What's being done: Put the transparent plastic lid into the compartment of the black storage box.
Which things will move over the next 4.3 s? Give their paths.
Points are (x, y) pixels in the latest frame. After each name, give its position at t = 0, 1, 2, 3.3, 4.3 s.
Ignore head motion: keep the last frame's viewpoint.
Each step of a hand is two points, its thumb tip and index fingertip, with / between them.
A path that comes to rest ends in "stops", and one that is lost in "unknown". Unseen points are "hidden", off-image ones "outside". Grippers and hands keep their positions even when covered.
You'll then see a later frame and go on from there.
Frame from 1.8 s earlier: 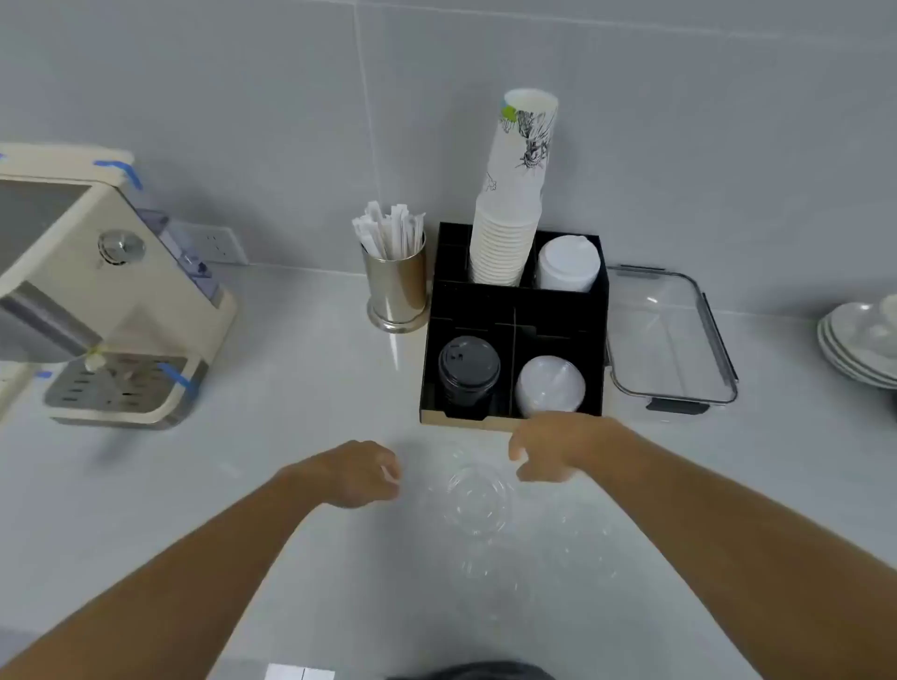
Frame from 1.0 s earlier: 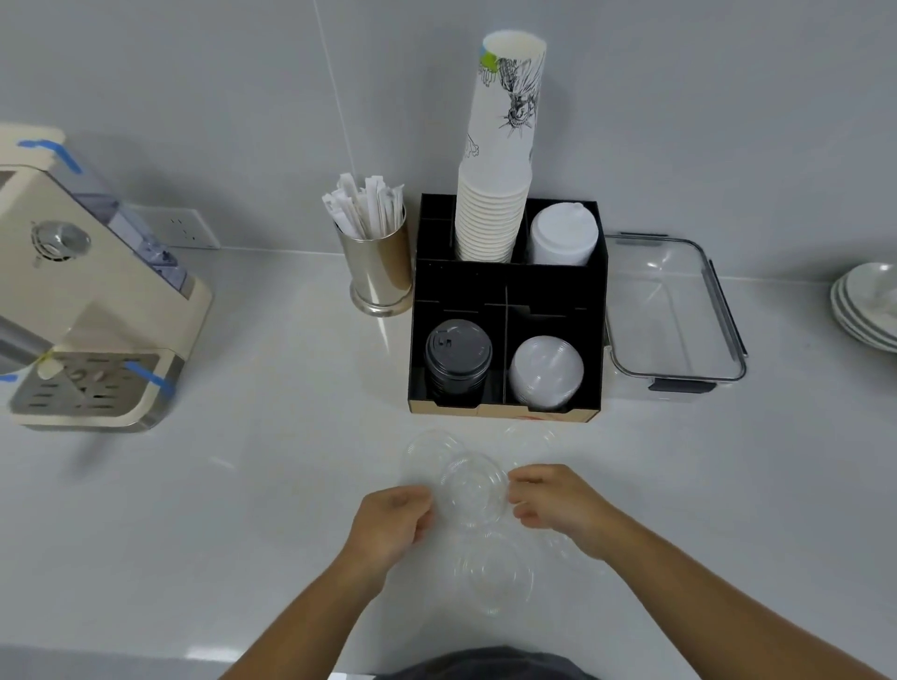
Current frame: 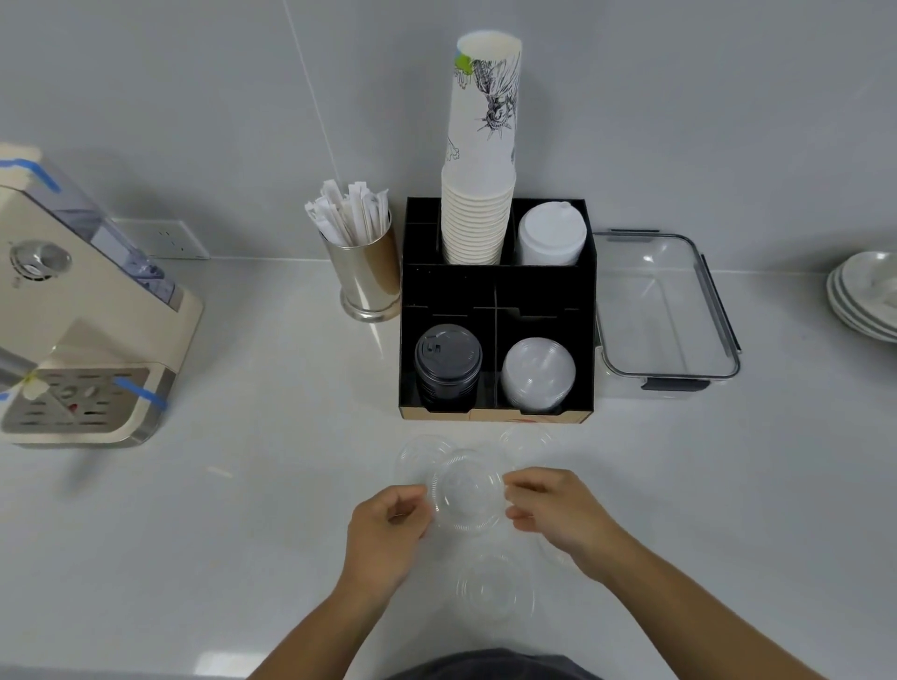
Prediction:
transparent plastic lid: (468, 492) (540, 383) (538, 366) stops
left hand: (431, 506)/(438, 493) (521, 407)/(529, 393) (537, 389)/(550, 364) (518, 464)/(526, 471) (556, 533)/(568, 542)
right hand: (510, 491)/(499, 490) (570, 382)/(566, 368) (566, 372)/(562, 374) (623, 450)/(622, 455) (628, 555)/(621, 568)

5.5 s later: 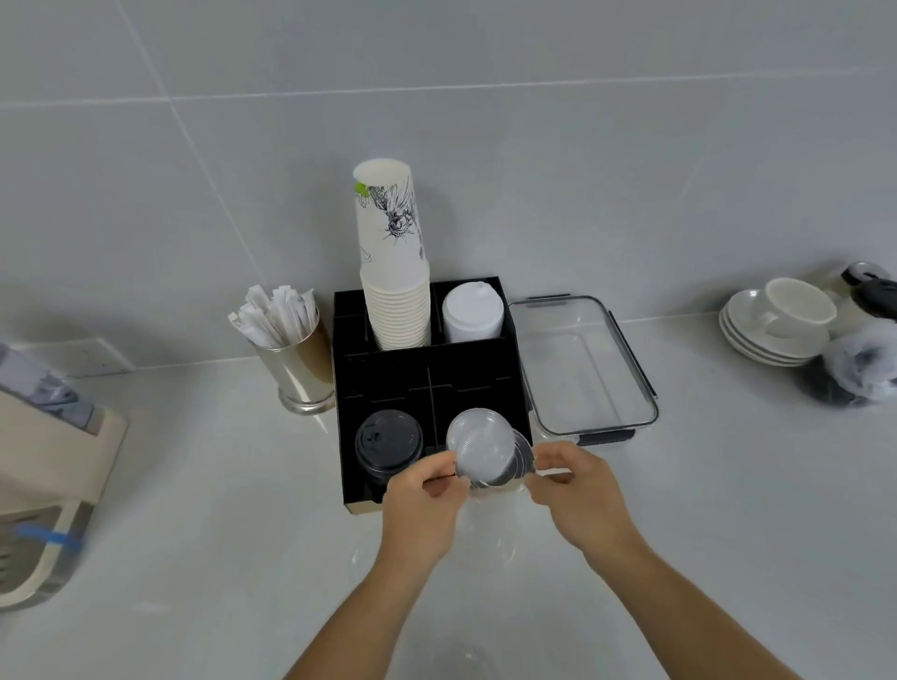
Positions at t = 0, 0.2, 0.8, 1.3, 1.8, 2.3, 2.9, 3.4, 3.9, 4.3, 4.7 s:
transparent plastic lid: (495, 456) (484, 447) (483, 441) (483, 443) (482, 440) (480, 439) (480, 439) (480, 439) (480, 439) (480, 439) hidden
transparent plastic lid: (482, 533) (482, 533) (482, 533) (482, 533) (482, 533) (482, 533) (482, 533) (484, 537) (481, 525) (481, 485) (482, 446)
left hand: (463, 485)/(474, 464) (451, 447)/(462, 428) (455, 431)/(449, 441) (459, 435)/(458, 444) (460, 432)/(457, 451) (447, 516)/(457, 522) (445, 554)/(450, 563) (447, 551)/(445, 566) (442, 541)/(450, 523) (448, 510)/(450, 496) (457, 481)/(450, 467)
right hand: (524, 481)/(525, 460) (517, 467)/(519, 456) (512, 459)/(501, 440) (520, 455)/(505, 457) (518, 457)/(508, 466) (524, 489)/(515, 500) (521, 525)/(525, 538) (523, 533)/(510, 532) (514, 528)/(512, 517) (521, 481)/(513, 472) (511, 444)/(507, 440)

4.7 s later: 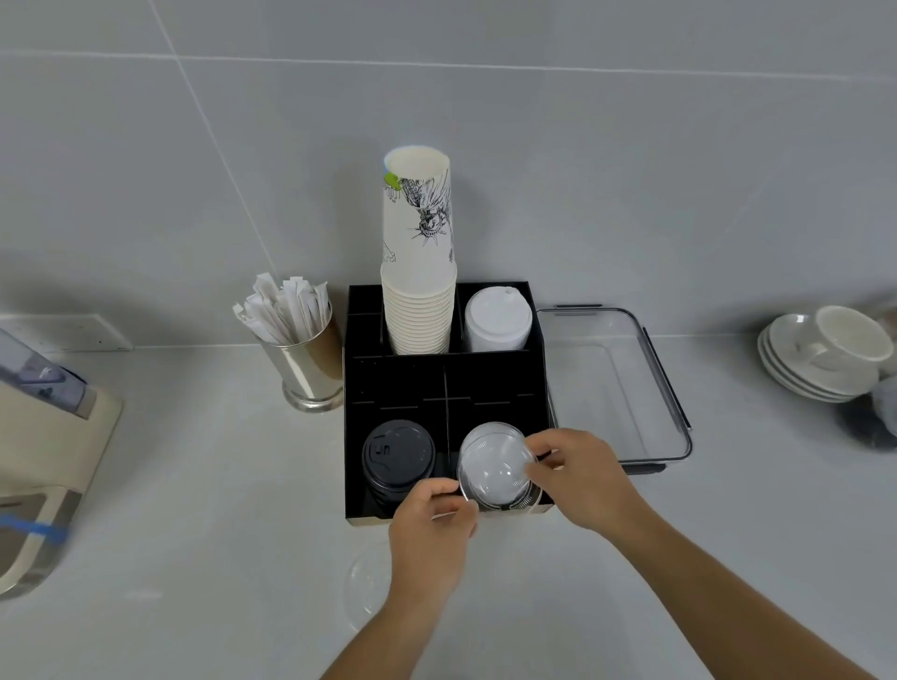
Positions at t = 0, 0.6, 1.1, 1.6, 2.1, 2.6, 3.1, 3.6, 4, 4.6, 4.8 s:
transparent plastic lid: outside outside outside outside outside outside outside outside outside (481, 602) (490, 567)
left hand: (470, 507)/(464, 491) (471, 486)/(495, 486) (490, 490)/(503, 483) (487, 492)/(499, 493) (450, 537)/(450, 516) (393, 668)/outside outside outside outside (435, 621)/(435, 598) (448, 588)/(447, 566)
right hand: (532, 472)/(527, 465) (494, 471)/(508, 427) (492, 482)/(509, 443) (493, 484)/(514, 433) (517, 493)/(526, 455) (516, 605)/(517, 580) outside outside outside (522, 599)/(512, 583) (526, 558)/(518, 559)

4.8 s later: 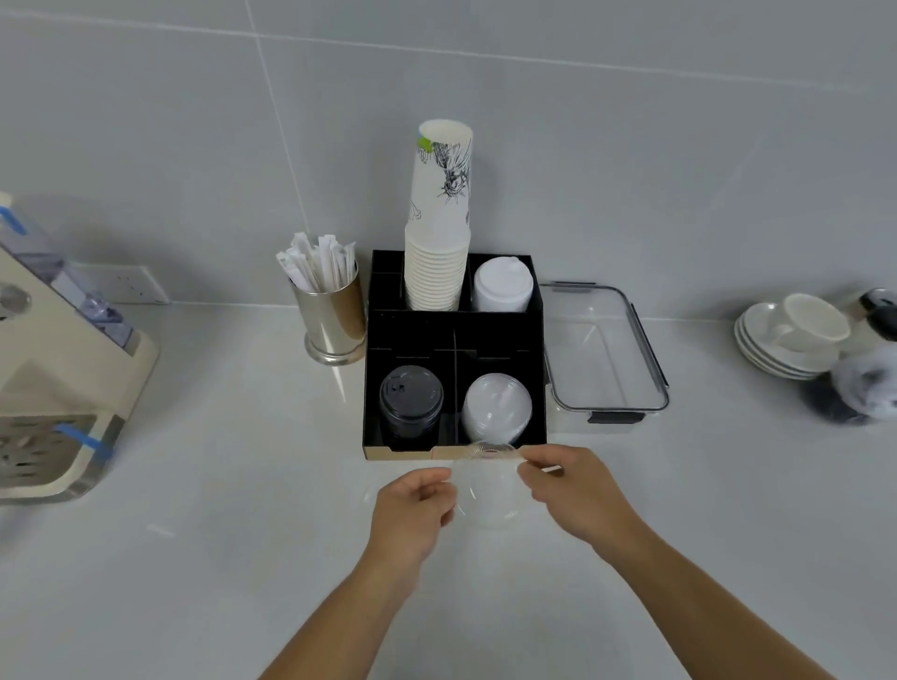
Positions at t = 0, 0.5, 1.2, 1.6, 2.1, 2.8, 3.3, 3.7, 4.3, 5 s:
transparent plastic lid: (489, 484) (499, 409) stops
transparent plastic lid: (391, 502) (391, 502) (391, 502) (391, 502) (391, 502) (391, 502) (391, 502) (392, 509) (408, 496) (493, 409)
left hand: (453, 495)/(453, 478) (469, 437)/(474, 433) (471, 423)/(471, 440) (483, 421)/(483, 437) (483, 418)/(474, 438) (376, 487)/(386, 486) (346, 505)/(349, 528) (351, 505)/(352, 519) (374, 497)/(381, 488) (462, 392)/(464, 382)
right hand: (522, 465)/(515, 462) (492, 432)/(509, 379) (478, 427)/(498, 374) (480, 430)/(500, 391) (481, 427)/(503, 387) (479, 467)/(470, 464) (434, 503)/(428, 494) (430, 507)/(418, 506) (436, 491)/(441, 485) (516, 426)/(524, 416)

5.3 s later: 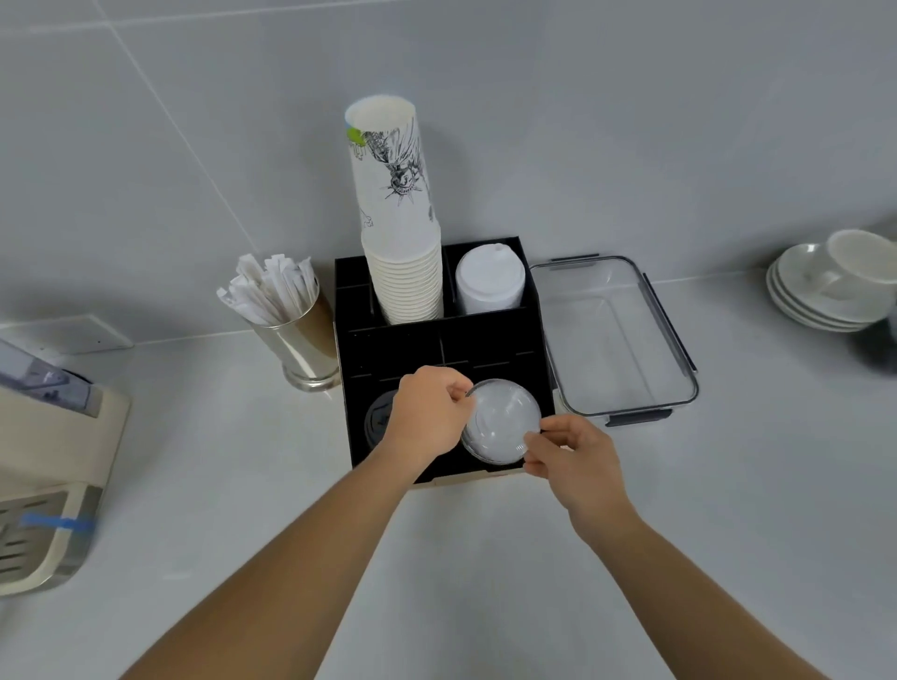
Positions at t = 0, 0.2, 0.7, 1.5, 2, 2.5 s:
right hand: (527, 435)/(534, 426) (531, 427)/(537, 417) (538, 435)/(536, 428) (530, 438)/(526, 442) (531, 439)/(525, 429) (545, 445)/(548, 435)

